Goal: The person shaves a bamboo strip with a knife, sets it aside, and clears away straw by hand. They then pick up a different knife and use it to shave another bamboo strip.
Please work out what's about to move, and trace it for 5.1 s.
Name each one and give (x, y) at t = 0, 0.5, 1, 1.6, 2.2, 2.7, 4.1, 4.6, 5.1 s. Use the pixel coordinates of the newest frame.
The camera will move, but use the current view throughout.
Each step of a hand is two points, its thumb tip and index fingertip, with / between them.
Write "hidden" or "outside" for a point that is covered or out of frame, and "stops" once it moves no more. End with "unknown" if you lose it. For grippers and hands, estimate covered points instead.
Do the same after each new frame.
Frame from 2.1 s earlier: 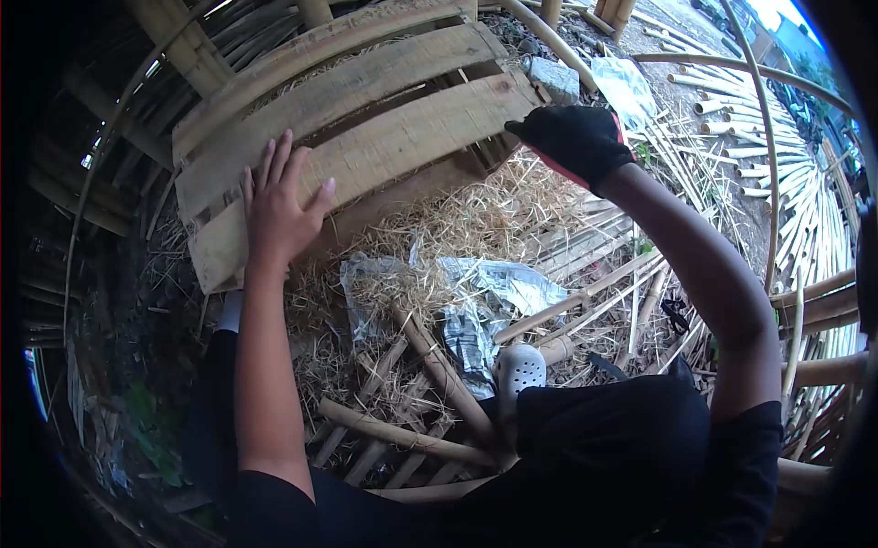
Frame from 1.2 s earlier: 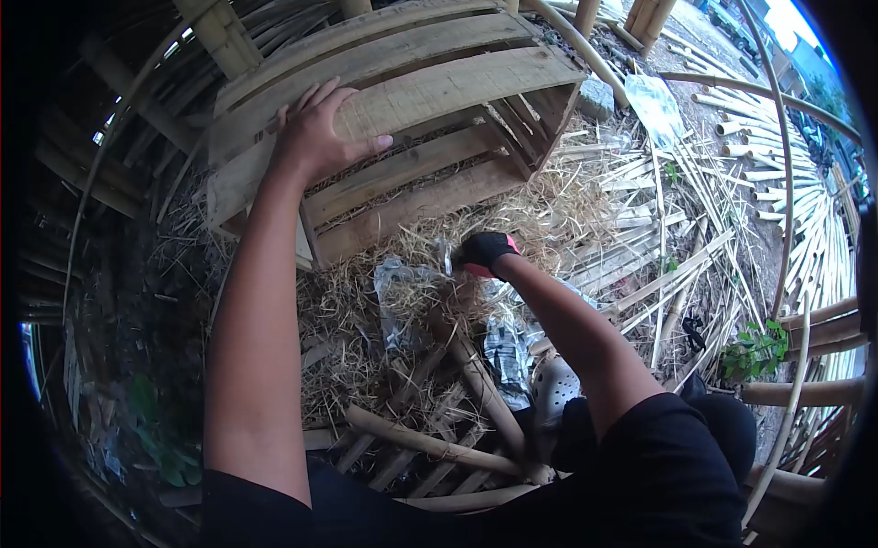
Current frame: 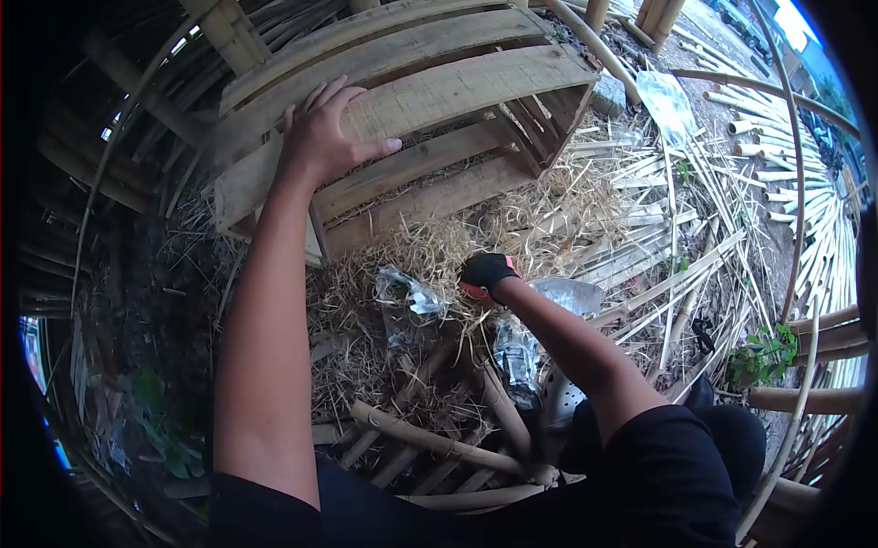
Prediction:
clump of straw shavings: (446, 267) (450, 245) (416, 268) (407, 272) stops
green knife handle: hidden hidden hidden (450, 209) hidden hidden hidden (398, 379) (452, 338)
left hand: (389, 141)/(357, 85) (394, 149)/(357, 88) (390, 146)/(359, 88) (395, 150)/(358, 91) (396, 151)/(359, 90) (397, 152)/(358, 91) (400, 393)/(418, 348) (413, 391)/(425, 346) (395, 346)/(378, 352)
right hand: (461, 280)/(470, 274) (533, 184)/(563, 184) (429, 260)/(436, 258) (439, 207)/(468, 228) (451, 227)/(460, 216) (501, 197)/(502, 196) (445, 397)/(413, 391) (405, 361)/(379, 362) (387, 248)/(386, 240)

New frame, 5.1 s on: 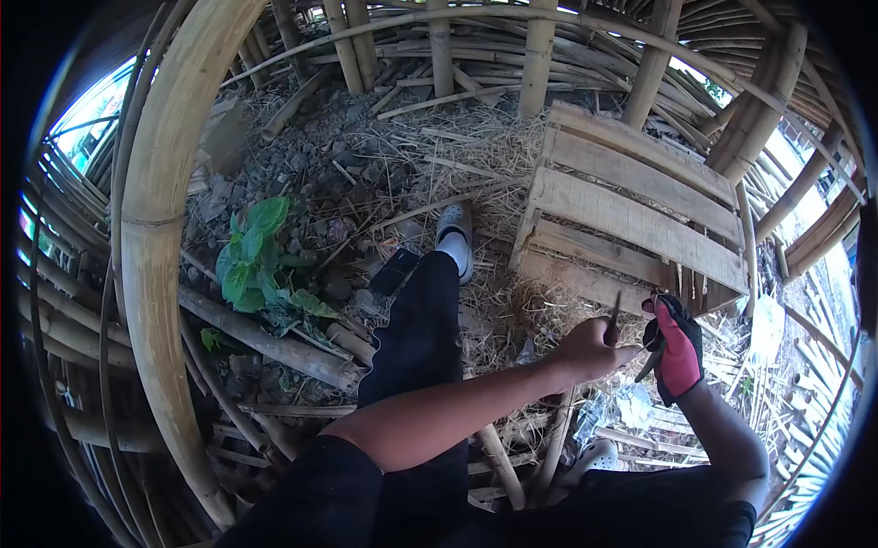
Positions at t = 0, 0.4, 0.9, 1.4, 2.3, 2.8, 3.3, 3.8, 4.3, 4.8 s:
steel knife blade: (615, 315) (628, 343) (618, 303) (595, 288) (604, 291) (598, 291) (593, 292) (592, 272) (605, 278) (603, 281)
green knife handle: (650, 362) (645, 335) (646, 322) (617, 299) (646, 328) (623, 321) (656, 308) (626, 332) (629, 335) (632, 342)
left hand: (632, 347)/(612, 345) (639, 360)/(612, 370) (635, 336)/(616, 348) (617, 309)/(607, 325) (616, 301)/(597, 309) (618, 329)/(587, 327) (610, 286)/(607, 305) (608, 287)/(607, 283) (617, 293)/(617, 280) (622, 301)/(620, 284)
right hand: (663, 302)/(650, 297) (658, 289)/(641, 285) (678, 278)/(661, 276) (631, 293)/(610, 300) (669, 291)/(659, 304) (686, 281)/(695, 276) (655, 299)/(641, 298) (624, 340)/(612, 343) (624, 345)/(608, 340) (628, 354)/(611, 349)

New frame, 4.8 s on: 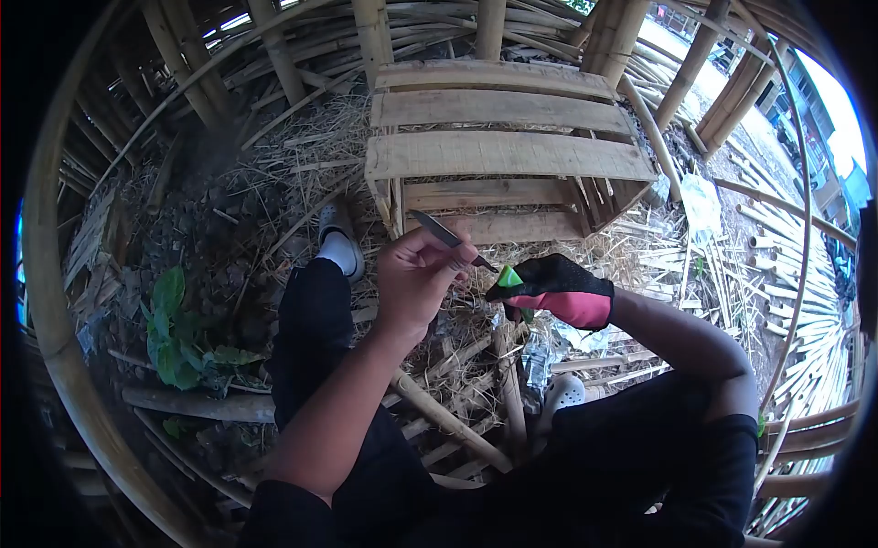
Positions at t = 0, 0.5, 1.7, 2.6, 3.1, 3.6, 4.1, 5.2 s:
slatted wooden crate: (505, 151) (505, 151) (505, 151) (505, 151) (505, 151) (505, 151) (511, 168) (525, 258)
steel knife blade: (442, 232) (443, 235) (443, 259) (448, 253) (557, 205) (606, 312) (602, 329) (839, 217)
green knife handle: (512, 282) (507, 281) (498, 273) (495, 270) hidden hidden hidden hidden
left hand: (472, 245)/(467, 227) (481, 244)/(469, 246) (455, 246)/(457, 252) (436, 232)/(449, 238) (542, 216)/(532, 178) (504, 156)/(504, 130) (508, 198)/(506, 158) (505, 361)/(507, 357)
right hand: (510, 298)/(492, 297) (505, 302)/(493, 296) (504, 289)/(493, 280) (490, 289)/(485, 278) (587, 222)/(575, 250) (612, 319)/(612, 326) (603, 338)/(608, 345) (815, 213)/(808, 207)

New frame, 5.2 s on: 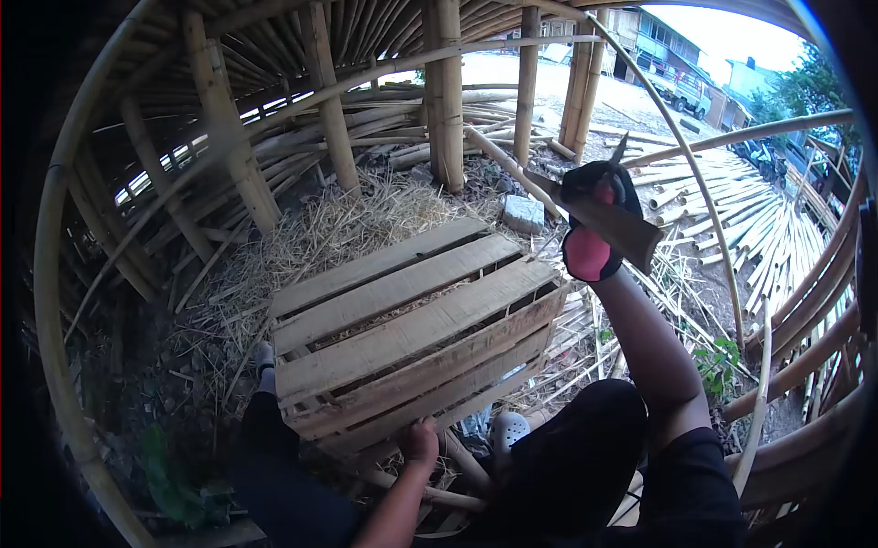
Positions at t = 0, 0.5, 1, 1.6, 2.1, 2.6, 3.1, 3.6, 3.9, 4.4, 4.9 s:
steel knife blade: (620, 148) (345, 348) (320, 382) (409, 290) (440, 221) (392, 321) (356, 363) (356, 332) (362, 317) (353, 342) (396, 247)
green knife handle: hidden hidden hidden hidden hidden hidden hidden (405, 371) (410, 360) (404, 379) (428, 312)
long flat bamboo strip: (604, 219) (427, 323) (389, 338) (358, 367) (359, 372) (380, 370) (382, 373) (370, 379) (369, 376) (362, 379) (355, 376)
left hand: (431, 424)/(431, 420) (381, 347)/(399, 359) (331, 357)/(345, 374) (322, 408)/(353, 421) (341, 447)/(362, 418) (367, 458)/(380, 426) (366, 390)/(398, 401) (359, 390)/(390, 395) (370, 399)/(388, 392) (360, 388)/(385, 388) (367, 395)/(376, 395)
right hand: (586, 170)/(576, 171) (372, 370)/(388, 339) (354, 399)/(347, 376) (424, 290)/(425, 303) (449, 230)/(445, 253) (404, 329)/(393, 323) (386, 367)/(375, 349) (368, 342)/(360, 367) (371, 329)/(366, 358) (366, 356)/(361, 379) (405, 264)/(388, 286)

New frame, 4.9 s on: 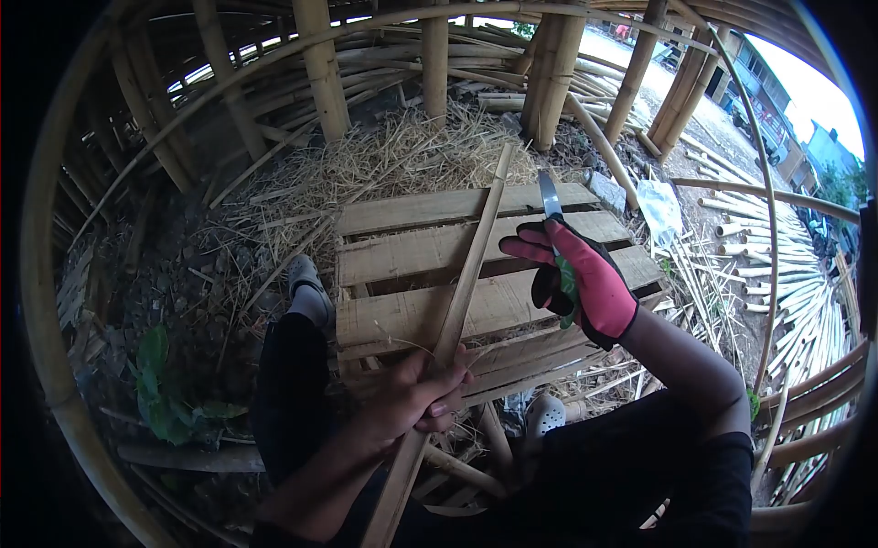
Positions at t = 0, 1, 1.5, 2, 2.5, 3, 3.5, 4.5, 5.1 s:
steel knife blade: (549, 193) (536, 388) (573, 189) (482, 277) (487, 278) (491, 273) (495, 268) (461, 366) (478, 358)
green knife handle: (565, 281) hidden hidden hidden hidden hidden hidden hidden (522, 349)
long flat bamboo strip: (449, 336) (429, 337) (417, 344) (430, 354) (444, 350) (456, 350) (455, 348) (448, 348) (445, 348)
left hand: (461, 363)/(466, 364) (425, 350)/(442, 345) (408, 364)/(426, 365) (400, 324)/(452, 337) (431, 352)/(458, 363) (445, 358)/(466, 361) (440, 356)/(463, 357) (441, 352)/(450, 366) (451, 365)/(454, 379)
right hand: (561, 218)/(518, 235) (566, 387)/(566, 390) (573, 210)/(565, 201) (495, 305)/(480, 288) (517, 301)/(502, 289) (510, 276)/(510, 263) (519, 254)/(529, 259) (494, 361)/(498, 337) (543, 369)/(530, 344)

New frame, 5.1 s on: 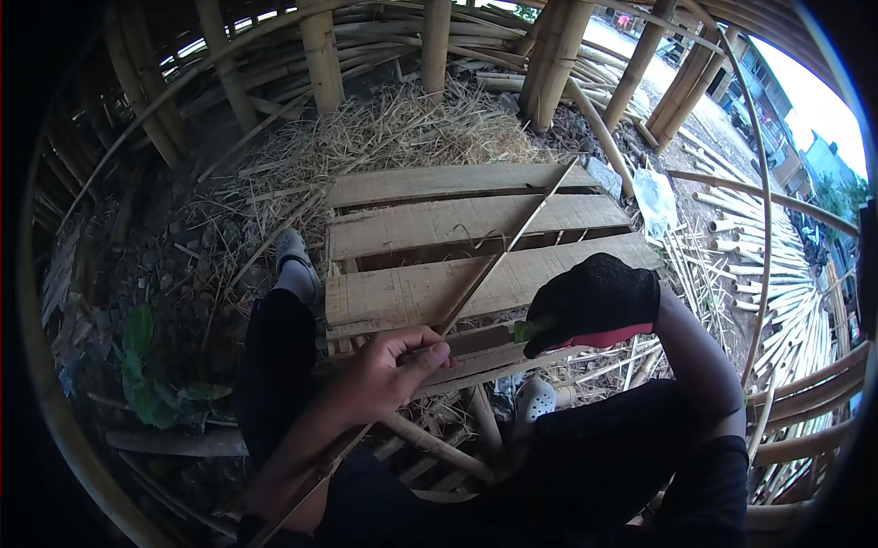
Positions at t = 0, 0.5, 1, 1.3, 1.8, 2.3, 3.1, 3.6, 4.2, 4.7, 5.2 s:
steel knife blade: (477, 340) (472, 344) (478, 350) (479, 342) (479, 353) (476, 361) (457, 326) (475, 249) (464, 260) (424, 328) (438, 321)
green knife handle: (524, 332) (513, 339) (517, 342) (522, 333) (517, 343) (510, 351) (515, 311) (531, 260) (519, 269) (473, 324) (471, 320)
long flat bamboo strip: (443, 329) (446, 331) (452, 335) (451, 336) (454, 340) (455, 342) (442, 352) (348, 297) (400, 314) (404, 304) (398, 310)
left hand: (449, 347)/(451, 362) (441, 344)/(442, 372) (451, 353)/(450, 377) (449, 351)/(452, 373) (454, 358)/(445, 378) (452, 369)/(443, 382) (420, 323)/(459, 333) (314, 283)/(376, 249) (410, 304)/(417, 272) (437, 333)/(434, 311) (417, 324)/(418, 326)
right hand: (546, 353)/(532, 327) (530, 361)/(520, 330) (518, 364)/(515, 325) (534, 350)/(523, 317) (532, 351)/(521, 324) (528, 352)/(525, 333) (524, 335)/(512, 301) (523, 280)/(527, 250) (516, 286)/(517, 261) (484, 336)/(494, 310) (474, 288)/(505, 285)

